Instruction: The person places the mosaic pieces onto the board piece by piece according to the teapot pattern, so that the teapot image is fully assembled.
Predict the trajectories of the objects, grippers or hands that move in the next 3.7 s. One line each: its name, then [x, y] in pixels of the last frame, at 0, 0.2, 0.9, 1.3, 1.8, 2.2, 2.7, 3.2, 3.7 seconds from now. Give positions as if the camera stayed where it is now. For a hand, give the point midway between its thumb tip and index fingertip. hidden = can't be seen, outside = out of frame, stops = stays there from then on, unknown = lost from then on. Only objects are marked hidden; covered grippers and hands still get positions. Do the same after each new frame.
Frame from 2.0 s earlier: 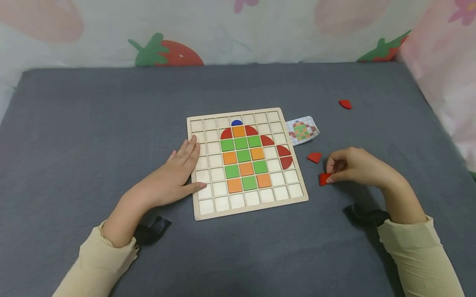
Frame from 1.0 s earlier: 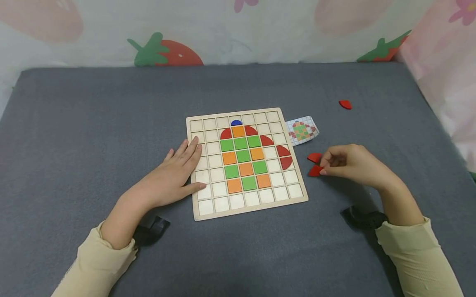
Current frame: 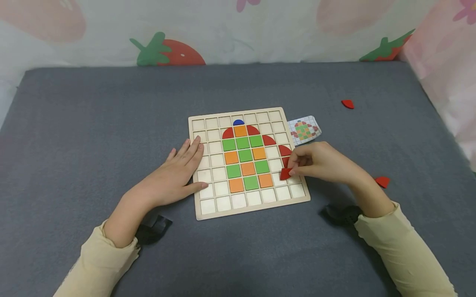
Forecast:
red quarter-circle mosaic piece: [317, 157] [317, 157] [317, 157] [317, 157] [317, 157] [317, 158] [317, 158] [315, 161] [295, 149]
right hand: [285, 172] [281, 172] [277, 174] [286, 165] [316, 151] [312, 155] [310, 158] [310, 159] [294, 150]

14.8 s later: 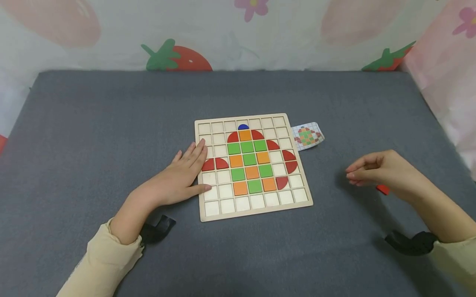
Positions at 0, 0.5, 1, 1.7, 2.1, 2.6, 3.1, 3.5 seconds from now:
red quarter-circle mosaic piece: [383, 189] [383, 189] [376, 186] [342, 177] [335, 177] [328, 181] [305, 180] [278, 176]

